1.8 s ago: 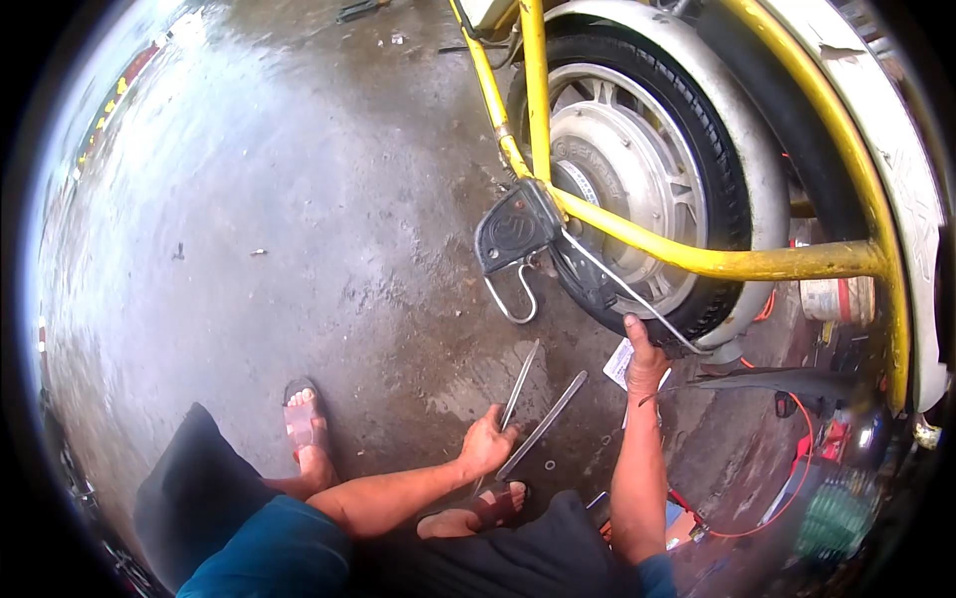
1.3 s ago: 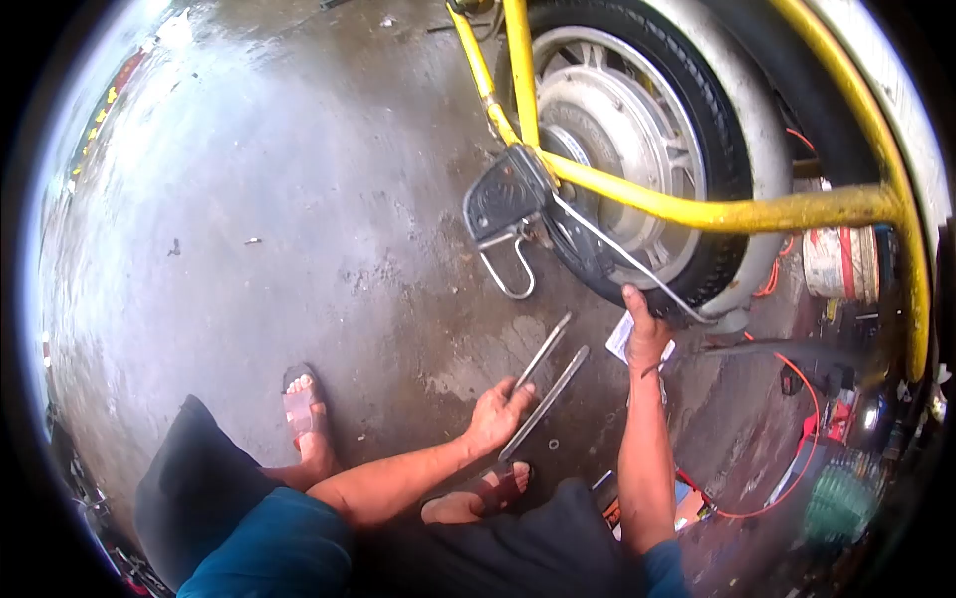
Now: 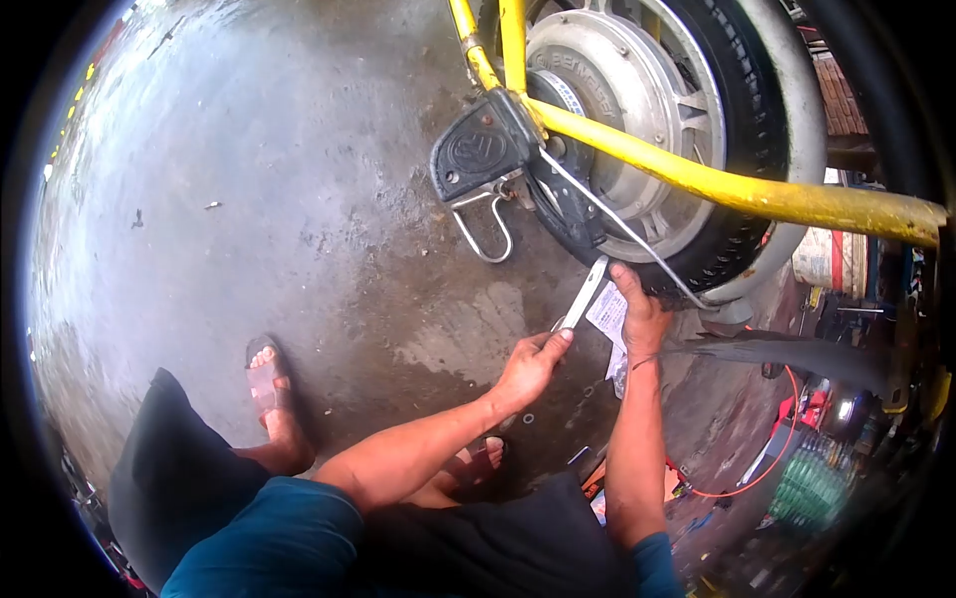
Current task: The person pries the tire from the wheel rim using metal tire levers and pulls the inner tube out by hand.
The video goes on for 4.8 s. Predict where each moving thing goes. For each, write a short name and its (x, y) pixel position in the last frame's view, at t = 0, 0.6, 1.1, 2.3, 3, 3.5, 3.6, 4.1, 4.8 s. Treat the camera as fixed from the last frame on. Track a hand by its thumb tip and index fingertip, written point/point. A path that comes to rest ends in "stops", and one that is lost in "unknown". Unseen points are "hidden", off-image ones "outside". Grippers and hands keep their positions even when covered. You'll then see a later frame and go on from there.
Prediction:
metal tire lever: (565, 329) (596, 323) (492, 296) (566, 325) (599, 318) (531, 338) (578, 323) (618, 318) (530, 333)
left hand: (566, 329)/(562, 360) (596, 318)/(602, 349) (540, 250)/(561, 265) (565, 327)/(565, 352) (598, 321)/(606, 347) (566, 276)/(588, 287) (579, 252)/(585, 266) (615, 271)/(615, 273) (535, 327)/(534, 350)
right hand: (617, 269)/(628, 257) (625, 278)/(628, 274) (595, 275)/(599, 264) (624, 273)/(639, 254) (628, 286)/(637, 269) (601, 275)/(608, 261) (583, 283)/(584, 272) (586, 291)/(592, 278) (616, 270)/(629, 251)

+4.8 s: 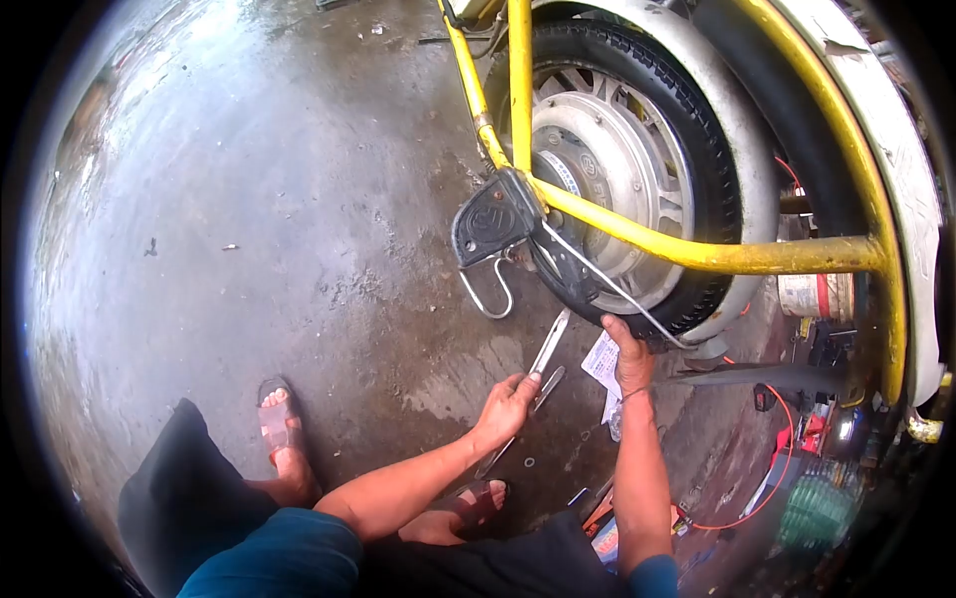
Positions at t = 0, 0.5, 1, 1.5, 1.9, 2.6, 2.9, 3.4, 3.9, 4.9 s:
metal tire lever: (532, 380) (546, 377) (566, 367) (583, 367) (581, 361) (544, 388) (634, 392) (543, 392) (610, 361) (490, 395)
scooter wheel with black tire and silver hub: (600, 176) (605, 176) (603, 178) (606, 183) (609, 182) (607, 183) (604, 180) (604, 177) (607, 183) (575, 178)
left hand: (536, 374)/(535, 395) (547, 367)/(549, 397) (564, 366)/(564, 395) (580, 364)/(587, 393) (580, 352)/(582, 384) (570, 327)/(594, 337) (620, 328)/(629, 343) (557, 333)/(592, 345) (595, 304)/(602, 312) (510, 388)/(501, 389)
right hand: (607, 321)/(618, 303) (612, 316)/(617, 307) (611, 321)/(615, 308) (612, 327)/(623, 309) (613, 327)/(621, 315) (603, 334)/(598, 330) (618, 380)/(612, 370) (602, 332)/(597, 321) (590, 346)/(590, 328) (598, 320)/(603, 307)

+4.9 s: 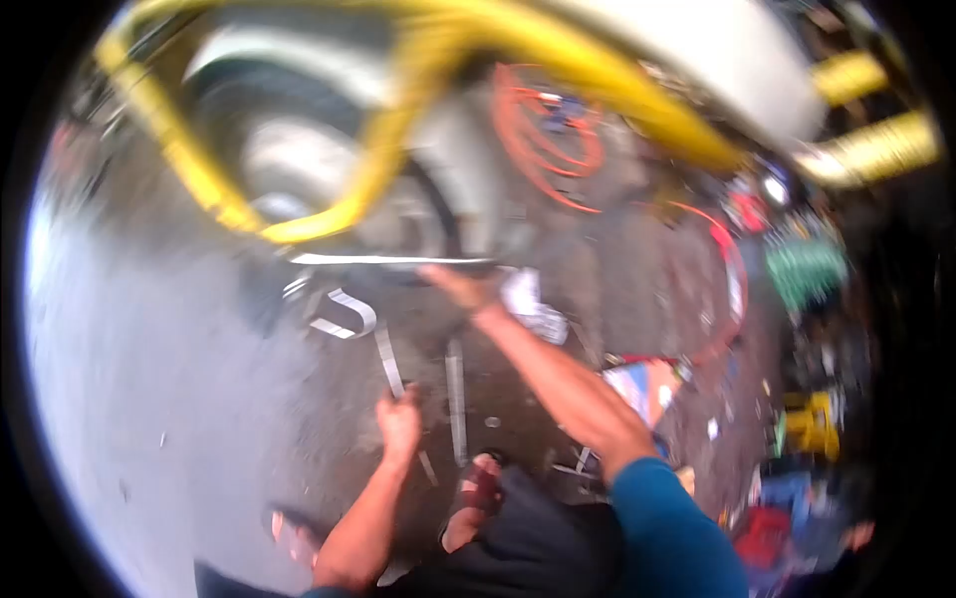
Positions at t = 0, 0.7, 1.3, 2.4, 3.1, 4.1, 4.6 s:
metal tire lever: (402, 401) (398, 424) (406, 424) (401, 421) (354, 406) (258, 182) (290, 165)
scooter wheel with black tire and silver hub: (326, 182) (311, 200) (322, 189) (319, 187) (329, 182) (326, 178) (320, 176)
left hand: (410, 384)/(408, 389) (407, 407)/(403, 407) (418, 419)/(417, 421) (411, 413)/(411, 415) (364, 396)/(369, 402) (277, 142)/(334, 187) (334, 129)/(360, 165)
right hand: (429, 279)/(430, 262) (426, 278)/(425, 243) (431, 266)/(451, 258) (432, 269)/(451, 243) (430, 269)/(441, 250) (425, 273)/(439, 238) (425, 269)/(445, 226)

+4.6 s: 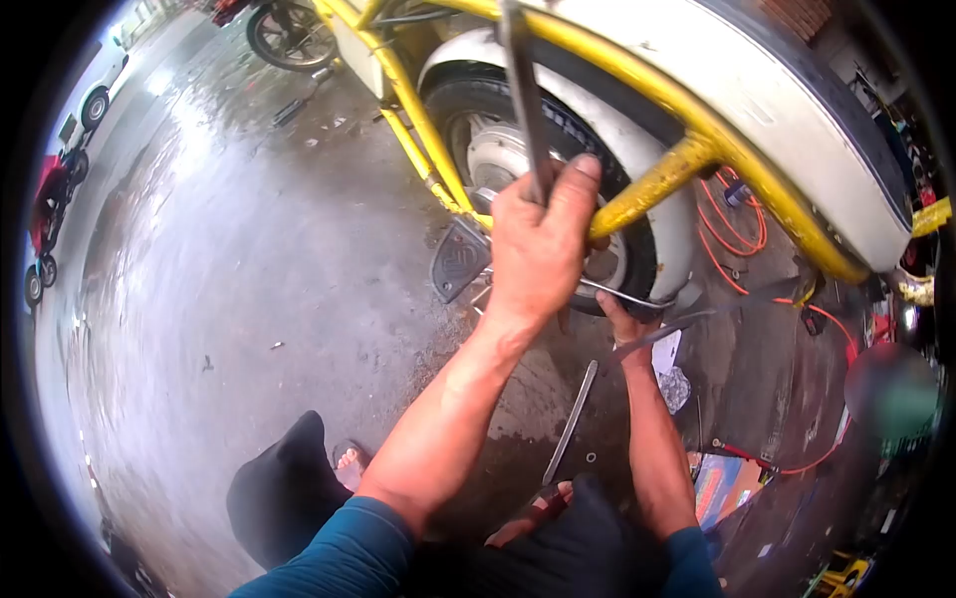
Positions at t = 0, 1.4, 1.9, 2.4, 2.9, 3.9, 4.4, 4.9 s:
metal tire lever: (539, 176) (555, 183) (558, 181) (561, 181) (565, 176) (569, 171) (563, 190) (563, 182)
right hand: (599, 298)/(626, 266) (602, 296)/(636, 258) (601, 296)/(635, 252) (602, 294)/(635, 254) (620, 291)/(622, 278) (608, 293)/(614, 276) (606, 304)/(618, 279) (608, 294)/(632, 266)

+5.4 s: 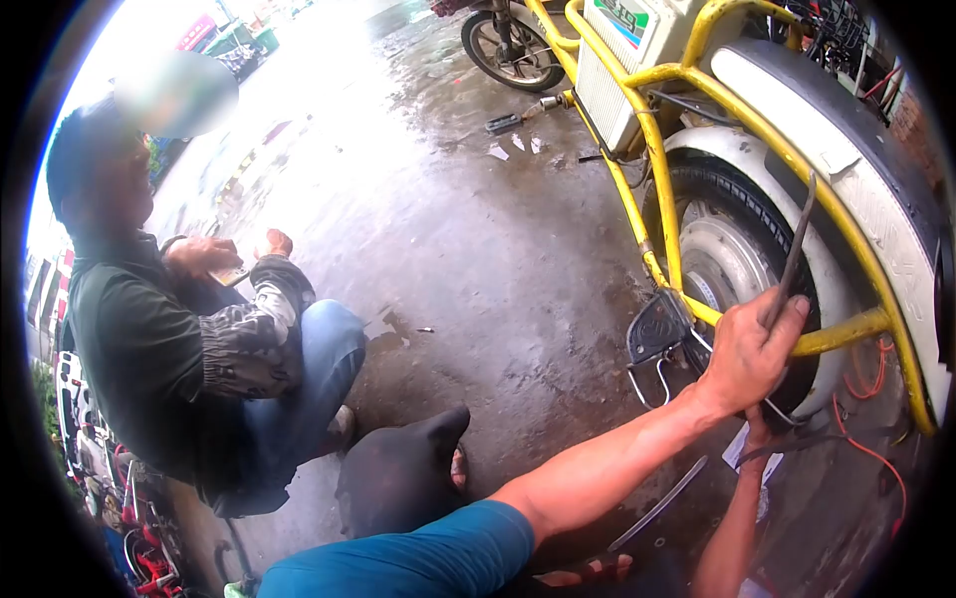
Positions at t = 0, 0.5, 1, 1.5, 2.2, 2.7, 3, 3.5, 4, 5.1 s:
metal tire lever: (780, 302) (664, 417) (656, 461) (701, 449) (719, 437) (670, 458) (683, 454) (772, 414) (663, 479) (667, 457)
scooter wheel with black tire and silver hub: (726, 275) (722, 289) (733, 292) (739, 298) (741, 289) (740, 290) (737, 289) (737, 291) stops
left hand: (798, 307)/(785, 316) (685, 404)/(682, 415) (662, 458)/(651, 477) (708, 436)/(702, 465) (724, 423)/(721, 454) (691, 433)/(712, 439) (705, 403)/(713, 409) (747, 386)/(757, 393) (676, 478)/(667, 474) (679, 444)/(676, 464)
right hand: (751, 401)/(777, 381) (724, 405)/(744, 386) (741, 403)/(758, 389) (744, 416)/(757, 400) (750, 415)/(760, 403) (745, 414)/(753, 408) (746, 417)/(752, 410) (735, 428)/(743, 417) (714, 412)/(722, 402) (722, 406)/(743, 386)

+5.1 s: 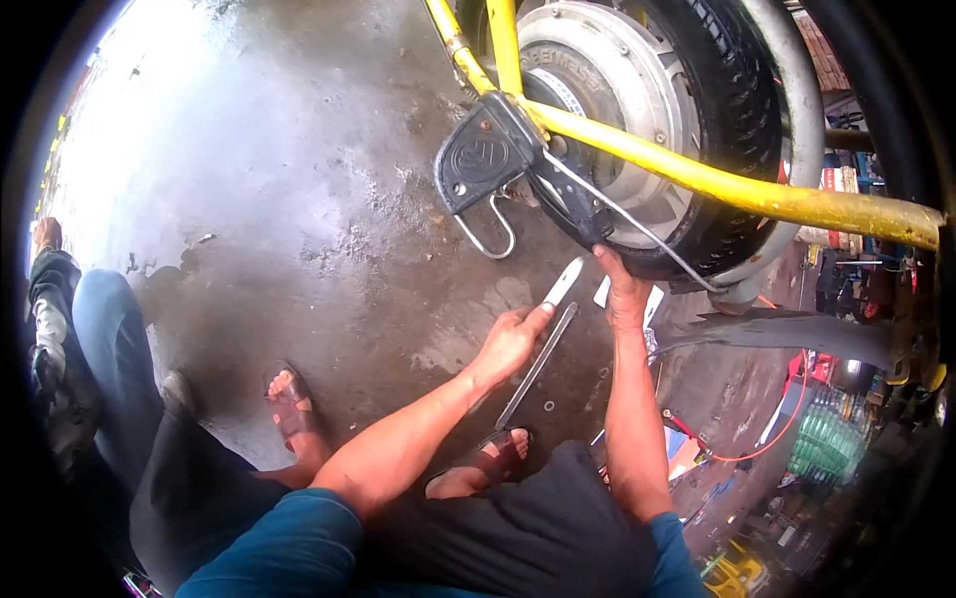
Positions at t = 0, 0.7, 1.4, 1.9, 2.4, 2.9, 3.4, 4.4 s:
metal tire lever: (535, 323) (579, 303) (610, 325) (517, 352) (521, 352) (530, 351) stops
scooter wheel with black tire and silver hub: (609, 112) (608, 110) (607, 108) (594, 99) (591, 92) stops
left hand: (548, 305)/(548, 329) (585, 274)/(590, 307) (595, 254)/(605, 274) (513, 359)/(495, 313) (692, 211)/(696, 161) (736, 177)/(692, 180) stops
right hand: (597, 252)/(619, 225) (609, 258)/(622, 234) (572, 279)/(572, 269) (605, 247)/(631, 224) (626, 236)/(648, 215) (620, 249)/(633, 228) stops

